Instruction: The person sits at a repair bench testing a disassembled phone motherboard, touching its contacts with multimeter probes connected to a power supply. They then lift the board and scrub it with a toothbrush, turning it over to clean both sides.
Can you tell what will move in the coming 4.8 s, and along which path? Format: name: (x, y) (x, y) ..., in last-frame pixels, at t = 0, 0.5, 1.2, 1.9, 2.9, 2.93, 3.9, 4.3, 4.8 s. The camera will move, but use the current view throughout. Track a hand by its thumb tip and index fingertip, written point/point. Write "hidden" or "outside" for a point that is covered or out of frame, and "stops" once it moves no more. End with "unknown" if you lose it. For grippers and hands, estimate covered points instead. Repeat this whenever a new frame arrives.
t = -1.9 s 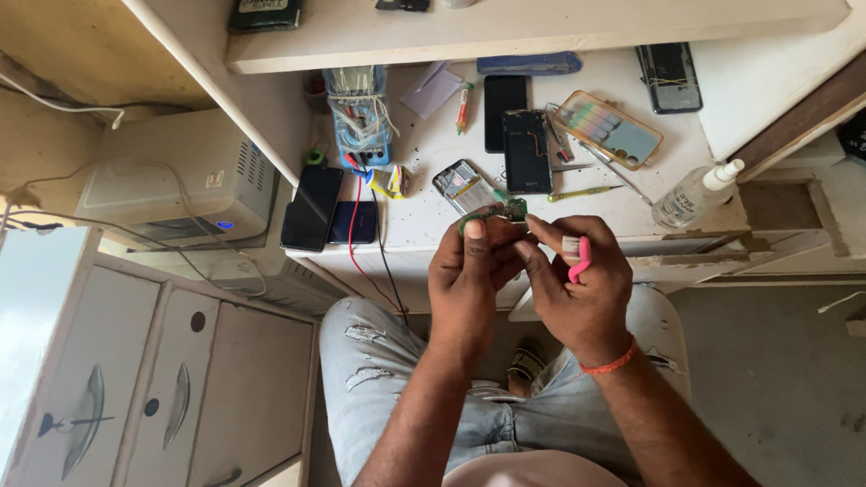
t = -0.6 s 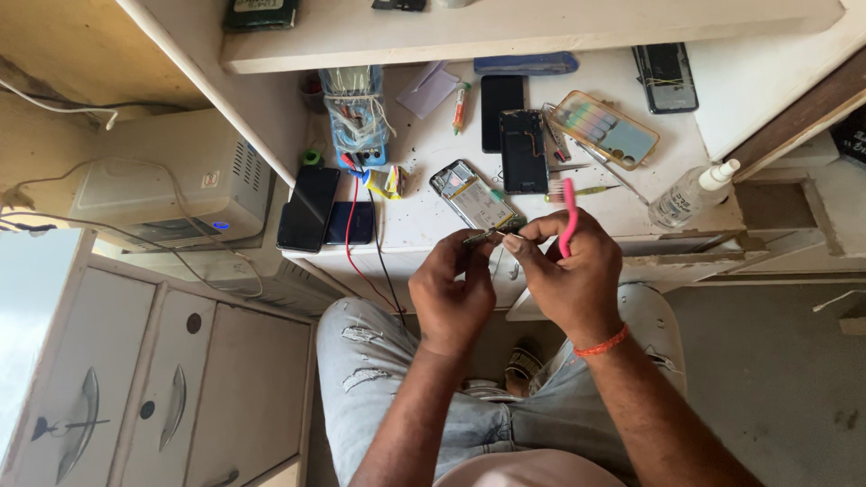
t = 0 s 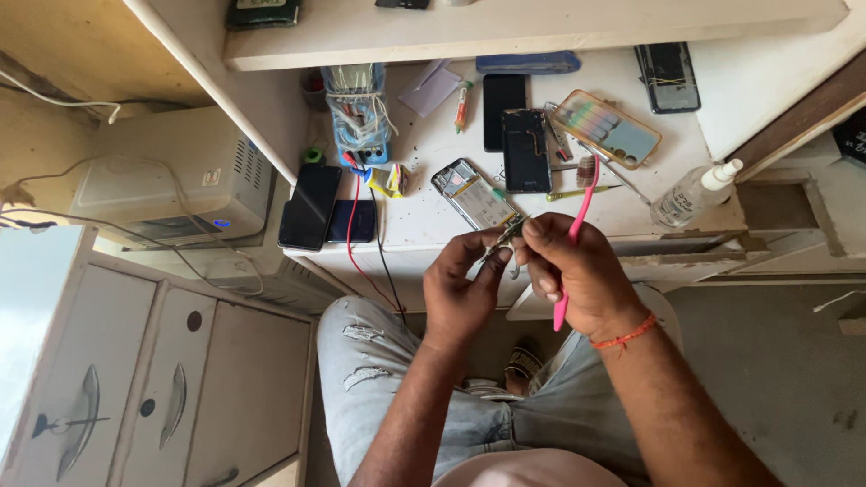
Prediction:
pink toothbrush: (574, 238) (543, 227) (511, 250) (517, 250) (516, 251) (516, 251) (513, 247) (520, 242) (528, 239)
left hand: (505, 253)/(495, 237) (510, 247)/(501, 222) (500, 247)/(497, 270) (495, 249)/(486, 260) (494, 246)/(491, 255) (495, 249)/(491, 257) (490, 244)/(485, 253) (482, 237)/(486, 237) (472, 237)/(485, 230)
right hand: (536, 226)/(527, 245) (515, 239)/(523, 232) (505, 258)/(508, 251) (507, 252)/(504, 243) (507, 259)/(507, 255) (507, 259)/(507, 253) (504, 254)/(502, 244) (511, 250)/(513, 246) (503, 241)/(510, 235)

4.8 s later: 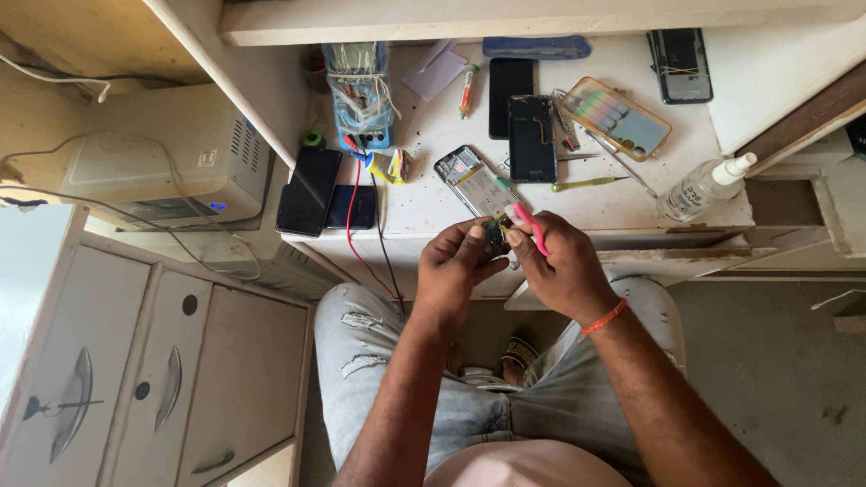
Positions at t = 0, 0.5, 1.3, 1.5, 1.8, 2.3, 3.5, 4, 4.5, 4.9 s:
pink toothbrush: (536, 234) (519, 236) (512, 228) (516, 225) (516, 225) (516, 230) (528, 242) (510, 253) (521, 245) (523, 240)
green phone motherboard: (494, 238) (500, 232) (502, 228) (503, 227) (501, 228) hidden (502, 257) (495, 259) (495, 263) (505, 260)
left hand: (477, 230)/(490, 223) (495, 229)/(502, 222) (489, 221)/(498, 230) (489, 221)/(500, 230) (484, 226)/(499, 229) (482, 227)/(488, 221) (486, 221)/(497, 233) (475, 222)/(484, 229) (490, 234)/(505, 235) (493, 231)/(507, 237)
right hand: (510, 235)/(517, 228) (507, 239)/(506, 225) (505, 235)/(514, 219) (503, 228)/(515, 221) (501, 224)/(512, 219) (498, 237)/(498, 208) (526, 250)/(513, 228) (512, 260)/(491, 235) (526, 258)/(509, 243) (527, 254)/(509, 241)

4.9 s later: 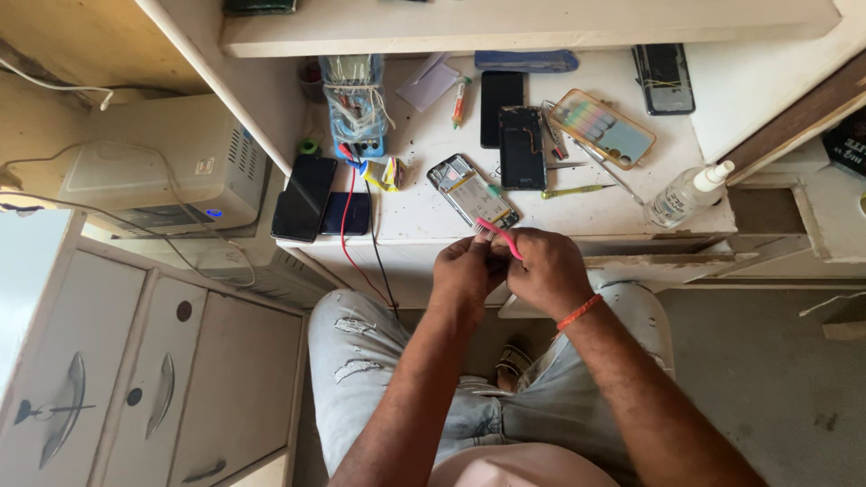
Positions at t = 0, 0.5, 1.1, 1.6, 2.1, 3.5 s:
pink toothbrush: (509, 241) (543, 220) (582, 232) (585, 234) (586, 234) (576, 245)
green phone motherboard: (492, 261) (503, 252) (496, 234) (493, 232) (492, 231) (490, 258)
left hand: (482, 234)/(496, 240) (482, 241)/(490, 238) (466, 224)/(489, 208) (481, 248)/(489, 201) (475, 241)/(485, 200) (499, 242)/(487, 225)
right hand: (513, 255)/(496, 242) (516, 225)/(515, 225) (554, 206)/(549, 211) (558, 206)/(548, 214) (558, 205)/(549, 214) (536, 230)/(533, 229)

